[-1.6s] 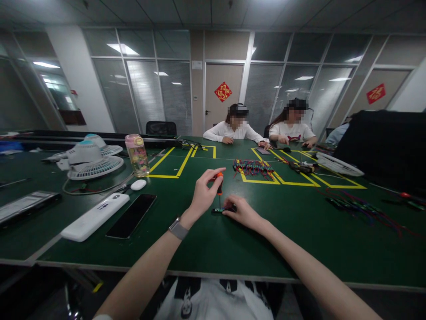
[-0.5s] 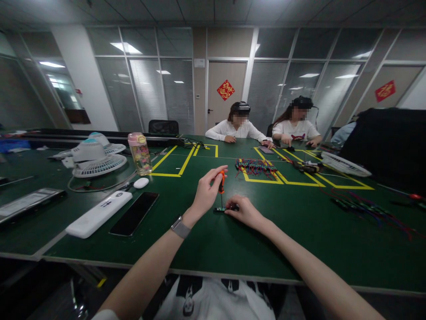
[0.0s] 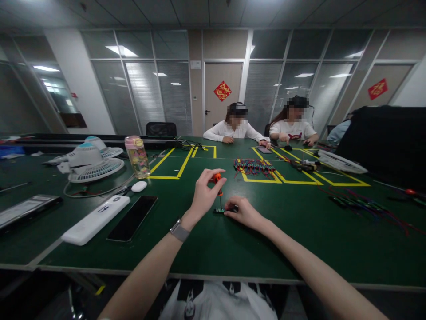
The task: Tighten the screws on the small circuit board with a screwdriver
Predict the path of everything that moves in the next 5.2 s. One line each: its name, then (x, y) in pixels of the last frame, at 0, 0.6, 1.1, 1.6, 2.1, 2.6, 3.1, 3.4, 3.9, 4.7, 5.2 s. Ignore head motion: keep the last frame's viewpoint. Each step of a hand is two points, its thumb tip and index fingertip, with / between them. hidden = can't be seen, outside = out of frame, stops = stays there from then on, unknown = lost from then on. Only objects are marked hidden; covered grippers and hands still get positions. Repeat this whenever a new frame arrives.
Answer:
left hand: (224, 179)/(226, 172) (221, 177)/(226, 168) (222, 178)/(225, 169) (217, 175)/(222, 167) (222, 178)/(225, 168) (220, 176)/(224, 168) (215, 174)/(222, 166) (224, 184)/(228, 174) (225, 185)/(231, 173) (216, 174)/(223, 167) (222, 177)/(225, 169)

